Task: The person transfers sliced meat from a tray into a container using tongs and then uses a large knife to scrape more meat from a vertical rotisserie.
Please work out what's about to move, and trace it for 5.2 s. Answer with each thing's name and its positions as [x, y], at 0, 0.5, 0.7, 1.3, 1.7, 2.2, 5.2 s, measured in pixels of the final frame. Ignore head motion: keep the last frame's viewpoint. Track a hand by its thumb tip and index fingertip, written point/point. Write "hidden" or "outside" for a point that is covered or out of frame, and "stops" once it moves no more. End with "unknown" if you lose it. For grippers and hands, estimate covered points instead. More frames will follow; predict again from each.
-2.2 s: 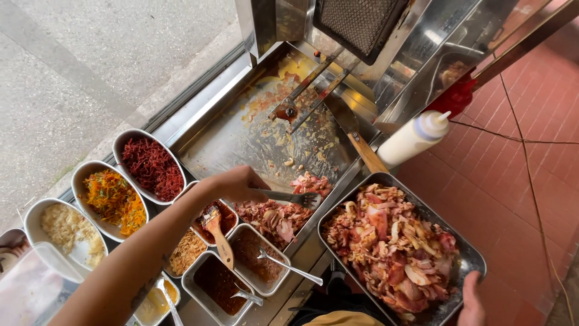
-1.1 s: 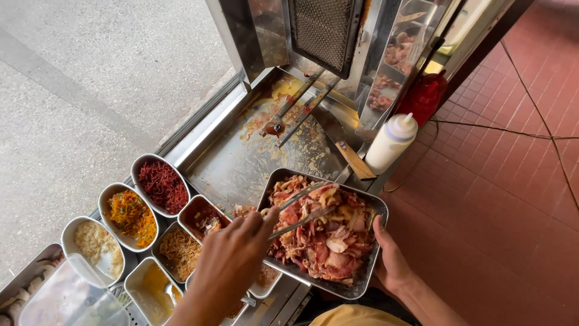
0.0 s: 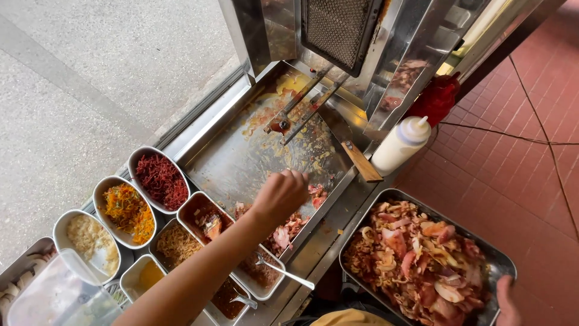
rectangular metal tray of sliced meat: hidden hidden hidden [423, 258] [419, 260] [407, 251] [373, 239]
metal tongs: hidden hidden hidden hidden hidden [279, 214] [257, 220]
pile of sliced meat: [285, 228] [274, 223] [280, 231] [287, 232] [258, 214] [285, 222] [263, 217]
left hand: [286, 191]/[292, 189] [284, 167]/[282, 171] [278, 189]/[281, 190] [277, 210]/[270, 214] [283, 213]/[277, 212] [265, 213]/[265, 210] [235, 216]/[243, 217]

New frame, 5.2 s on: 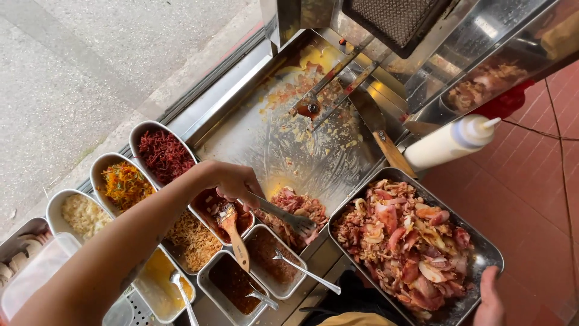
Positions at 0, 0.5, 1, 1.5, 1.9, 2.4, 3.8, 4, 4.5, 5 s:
rectangular metal tray of sliced meat: [413, 247] [403, 231] [373, 228] [373, 224] [381, 218] [401, 219] [404, 228] [401, 221] [368, 212] [371, 216]
metal tongs: [279, 213] [261, 185] [324, 195] [325, 215] [341, 239] [247, 190] [269, 220] [265, 207] [342, 231] [341, 244]
pile of sliced meat: [294, 216] [294, 224] [339, 271] [339, 271] [339, 271] [339, 271] [306, 217] [313, 223] [352, 256] [352, 256]
left hand: [255, 207]/[263, 208] [234, 190]/[244, 191] [283, 231]/[311, 194] [309, 255]/[306, 224] [324, 281]/[312, 244] [234, 232]/[232, 201] [251, 221]/[260, 219] [242, 211]/[249, 213] [298, 251]/[332, 220] [313, 270]/[317, 234]
right hand: [494, 262]/[449, 256] [476, 245]/[443, 237] [444, 233]/[401, 224] [453, 230]/[407, 222] [460, 226]/[411, 216] [477, 229]/[431, 217] [475, 248]/[441, 239] [469, 243]/[438, 233] [440, 226]/[401, 216] [452, 225]/[406, 215]

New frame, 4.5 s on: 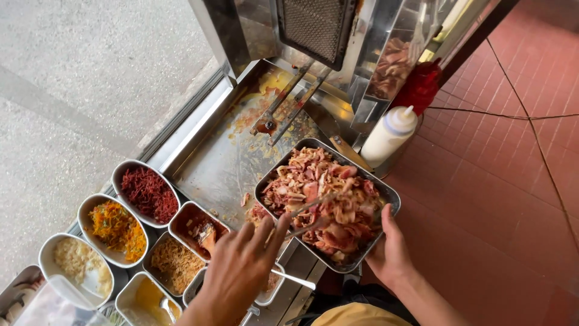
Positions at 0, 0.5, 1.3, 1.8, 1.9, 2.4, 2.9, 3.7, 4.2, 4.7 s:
rectangular metal tray of sliced meat: [327, 205] [329, 207] [373, 220] [409, 232] [413, 233] [413, 232] [451, 235] [406, 235] [394, 231] [390, 226]
metal tongs: [299, 222] [300, 234] [253, 229] [281, 217] [269, 241] [263, 224] [273, 225] [281, 205] [265, 228] hidden
pile of sliced meat: [261, 217] [261, 217] [261, 217] [274, 213] [271, 215] [283, 231] [278, 227] [284, 238] [281, 238] [270, 234]
left hand: [264, 247]/[286, 213] [279, 261]/[276, 227] [255, 243]/[250, 210] [263, 218]/[288, 208] [253, 235]/[253, 236] [251, 230]/[249, 222] [258, 235]/[248, 241] [264, 212]/[275, 197] [245, 232]/[248, 228] [220, 225]/[213, 243]
right hand: [386, 205]/[359, 204] [394, 201]/[361, 202] [439, 222]/[406, 216] [479, 242]/[449, 243] [482, 244]/[452, 246] [486, 242]/[445, 235] [511, 256]/[480, 246] [480, 236]/[439, 239] [465, 230]/[422, 233] [457, 222]/[421, 223]

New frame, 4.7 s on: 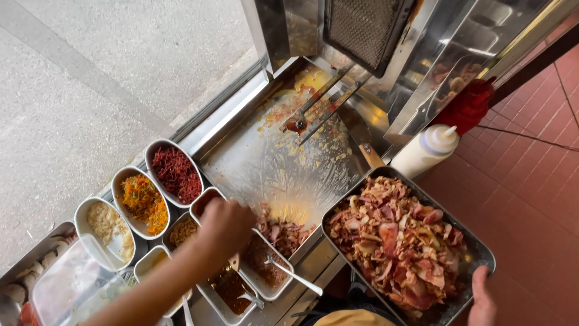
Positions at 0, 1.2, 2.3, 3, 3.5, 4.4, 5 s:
rectangular metal tray of sliced meat: [407, 247] [374, 218] [318, 214] [333, 219] [353, 217] [362, 215] [367, 211]
metal tongs: hidden [236, 202] [307, 227] [297, 227] [302, 232] [305, 229] [287, 216]
pile of sliced meat: [283, 234] [284, 217] hidden hidden [284, 233] stops
left hand: [236, 215]/[227, 232] [218, 210]/[227, 209] [293, 255]/[303, 220] [281, 267]/[268, 224] [278, 264]/[272, 229] [287, 260]/[280, 223] [273, 248]/[267, 214]
right hand: [484, 258]/[441, 250] [434, 232]/[409, 218] [393, 223]/[354, 205] [419, 229]/[375, 208] [432, 230]/[390, 208] [439, 228]/[398, 210] [441, 227]/[401, 210]

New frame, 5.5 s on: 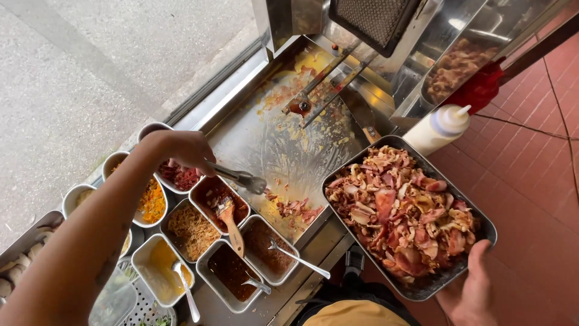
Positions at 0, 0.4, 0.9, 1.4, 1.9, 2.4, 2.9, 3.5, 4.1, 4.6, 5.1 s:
rectangular metal tray of sliced meat: [408, 217] [415, 227] [399, 211] [373, 205] [387, 211] [428, 234] [439, 239] [441, 240] [427, 234] [411, 220] [412, 212]
metal tongs: [230, 174] [281, 198] [260, 182] [317, 209] [275, 201] [283, 216] [299, 224] [289, 208] hidden hidden hidden
pile of sliced meat: [293, 208] [303, 214] [297, 222] [297, 222] [297, 222] [297, 223] [300, 233] [290, 234] stops
left hand: [212, 175]/[217, 169] [263, 198]/[271, 199] [234, 191]/[248, 182] [292, 236]/[291, 203] [272, 224]/[264, 189] [271, 225]/[259, 231] [284, 225]/[273, 221] [273, 213]/[274, 204] [263, 196]/[257, 199] [232, 170]/[229, 185] [270, 209]/[274, 219]
right hand: [487, 238]/[447, 227] [493, 255]/[458, 246] [462, 231]/[431, 218] [450, 217]/[408, 204] [465, 226]/[424, 208] [510, 253]/[469, 241] [525, 261]/[482, 248] [517, 254]/[468, 234] [503, 241]/[453, 232] [488, 216]/[442, 212] [485, 201]/[439, 195]

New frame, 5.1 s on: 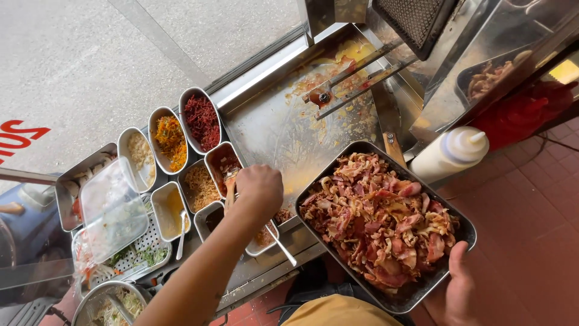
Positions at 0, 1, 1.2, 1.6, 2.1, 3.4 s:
rectangular metal tray of sliced meat: [385, 226] [375, 234] [373, 233] [360, 218] [353, 215] [339, 202]
metal tongs: hidden [268, 194] [267, 194] [253, 162] [282, 190] [295, 220]
pile of sliced meat: [283, 216] [288, 215] [291, 213] [292, 173] hidden hidden
left hand: [260, 184]/[261, 194] [253, 179]/[262, 182] [249, 180]/[262, 182] [226, 162]/[242, 162] [269, 200]/[271, 173] [278, 252]/[270, 218]
right hand: [463, 239]/[423, 218] [429, 263]/[421, 252] [424, 262]/[414, 252] [404, 243]/[391, 231] [406, 245]/[382, 234] [401, 230]/[372, 206]

